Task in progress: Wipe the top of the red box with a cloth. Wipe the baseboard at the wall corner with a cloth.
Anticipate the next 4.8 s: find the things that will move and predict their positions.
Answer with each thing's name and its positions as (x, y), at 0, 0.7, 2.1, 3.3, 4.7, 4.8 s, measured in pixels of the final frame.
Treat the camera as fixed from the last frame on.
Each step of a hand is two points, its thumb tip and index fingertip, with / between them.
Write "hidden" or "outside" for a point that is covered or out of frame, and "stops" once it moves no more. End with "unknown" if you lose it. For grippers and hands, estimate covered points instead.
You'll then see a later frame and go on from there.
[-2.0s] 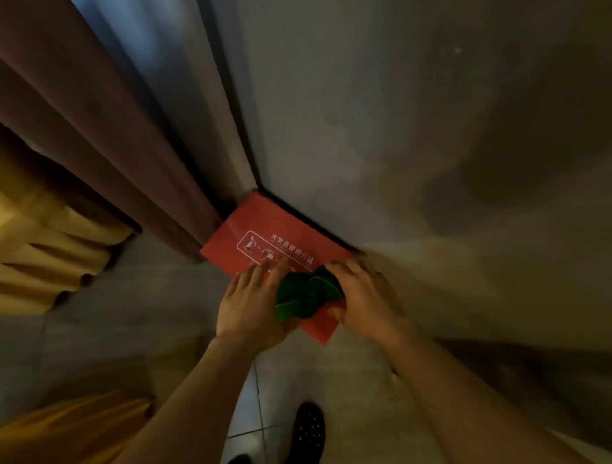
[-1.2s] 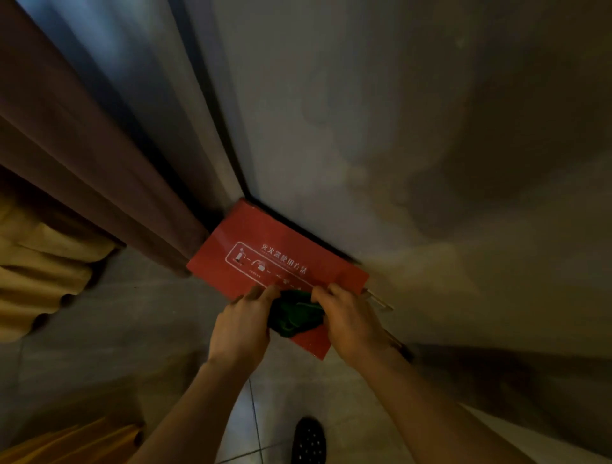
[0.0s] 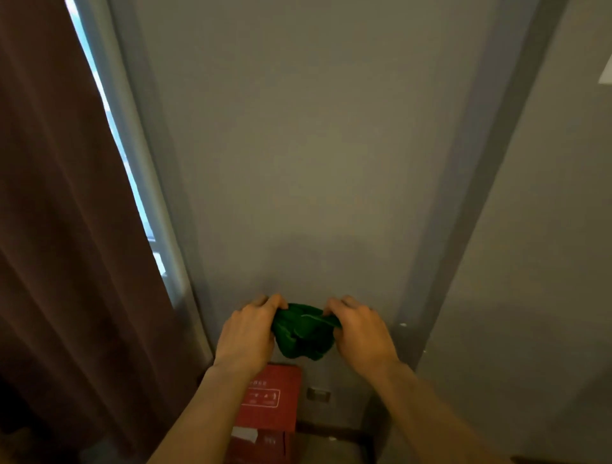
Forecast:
green cloth: (304, 330) (408, 328) (360, 397) (339, 453) (326, 447) (325, 444)
left hand: (265, 331)/(285, 307) (361, 324)/(382, 300) (339, 409)/(346, 384) (331, 458)/(334, 448) outside/(318, 445) outside/(317, 446)
right hand: (341, 328)/(327, 315) (452, 327)/(435, 310) (381, 400)/(372, 387) (342, 453)/(343, 444) (333, 456)/(327, 443) (329, 451)/(325, 443)

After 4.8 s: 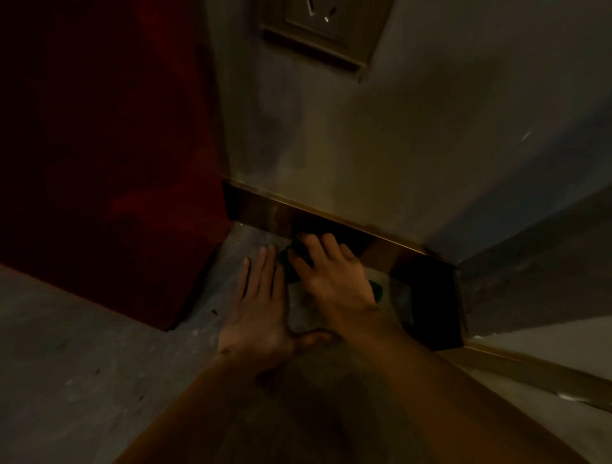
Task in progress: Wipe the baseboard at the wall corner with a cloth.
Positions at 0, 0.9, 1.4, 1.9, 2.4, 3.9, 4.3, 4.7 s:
green cloth: (300, 256) (338, 259) (329, 250) (371, 262) (356, 252) (334, 309) (381, 357) (448, 403)
left hand: (331, 332)/(279, 259) (330, 329)/(280, 254) (328, 330)/(283, 256) (329, 329)/(281, 255) (327, 329)/(282, 255) (349, 370)/(325, 248) (355, 343)/(384, 307) (407, 388)/(441, 356)
right hand: (309, 275)/(301, 254) (354, 281)/(349, 272) (332, 267)/(330, 265) (368, 299)/(363, 280) (347, 283)/(335, 268) (360, 324)/(340, 283) (377, 361)/(402, 311) (484, 431)/(479, 402)

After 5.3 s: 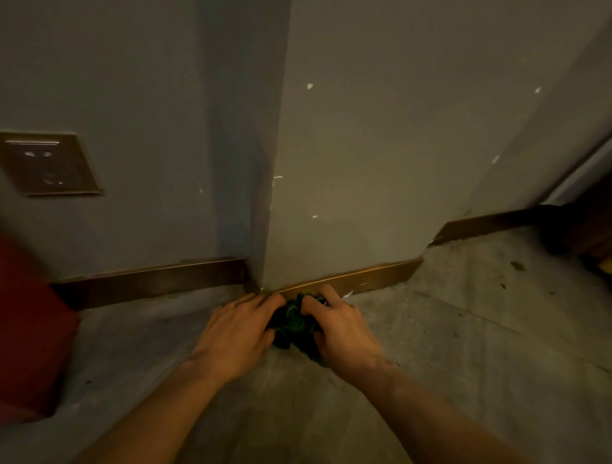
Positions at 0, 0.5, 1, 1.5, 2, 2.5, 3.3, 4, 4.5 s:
green cloth: (295, 325) (330, 314) (397, 269) (364, 290) (365, 299) (347, 306) (381, 292) (363, 295) (359, 306)
left hand: (276, 329)/(285, 305) (314, 318)/(317, 298) (375, 270)/(376, 247) (357, 300)/(355, 290) (373, 327)/(333, 297) (375, 333)/(332, 307) stops
right hand: (313, 329)/(300, 309) (349, 312)/(337, 298) (406, 268)/(400, 248) (372, 305)/(360, 275) (380, 306)/(363, 285) (364, 320)/(342, 297) (405, 305)/(378, 287) (373, 301)/(359, 295) (366, 312)/(355, 303)

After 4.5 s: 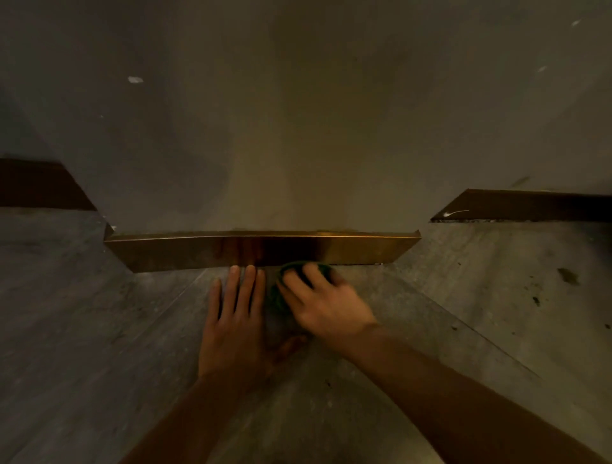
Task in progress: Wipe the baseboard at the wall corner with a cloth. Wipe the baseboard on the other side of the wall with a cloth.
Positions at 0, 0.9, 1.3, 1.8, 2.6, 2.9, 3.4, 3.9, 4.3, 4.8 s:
green cloth: (295, 284) (364, 298) (347, 307) (429, 248) (512, 243) (513, 236) (488, 237) (452, 227) (442, 219) (477, 219)
left hand: (303, 335)/(260, 278) (309, 337)/(271, 265) (326, 329)/(347, 274) (377, 246)/(401, 225) (467, 245)/(493, 213) (487, 251)/(497, 225) (472, 256)/(477, 230) (480, 264)/(426, 222) (467, 272)/(421, 228) (477, 269)/(424, 227)
right hand: (301, 296)/(290, 279) (364, 302)/(361, 267) (356, 302)/(361, 276) (469, 272)/(490, 245) (533, 254)/(551, 233) (528, 237)/(527, 221) (488, 254)/(484, 217) (464, 259)/(450, 222) (448, 230)/(436, 218) (487, 231)/(470, 218)

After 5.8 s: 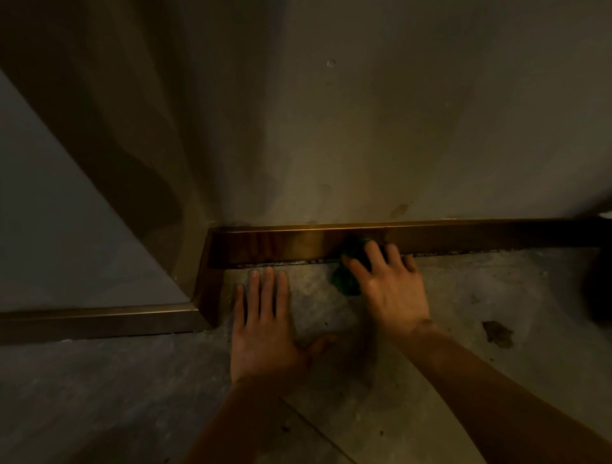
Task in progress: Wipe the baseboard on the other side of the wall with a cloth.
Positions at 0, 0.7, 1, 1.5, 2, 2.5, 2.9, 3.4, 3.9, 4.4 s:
green cloth: (354, 267) (340, 268) (365, 266) (333, 303) (328, 292) (305, 340) outside hidden hidden hidden
left hand: (334, 333)/(281, 273) (335, 333)/(279, 273) (336, 333)/(282, 271) (340, 332)/(326, 255) (266, 306)/(277, 251) (238, 325)/(258, 262) outside/(10, 312) unknown
right hand: (374, 301)/(355, 261) (358, 294)/(339, 259) (374, 285)/(372, 251) (324, 294)/(335, 271) (357, 306)/(381, 295) (377, 350)/(386, 309) outside unknown

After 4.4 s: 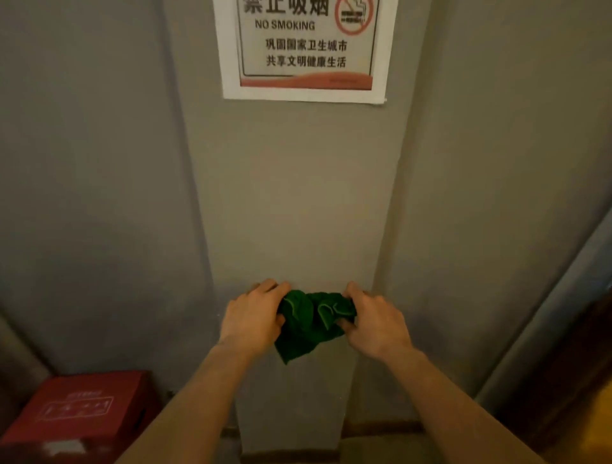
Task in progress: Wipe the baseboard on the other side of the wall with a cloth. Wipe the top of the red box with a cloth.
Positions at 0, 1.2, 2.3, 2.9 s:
green cloth: (312, 320) outside (47, 368) (74, 389)
left hand: (279, 311)/(288, 292) outside (19, 385)/(22, 365) (50, 403)/(43, 387)
right hand: (337, 318)/(345, 300) (19, 340)/(24, 317) (65, 362)/(66, 350) (101, 381)/(99, 369)

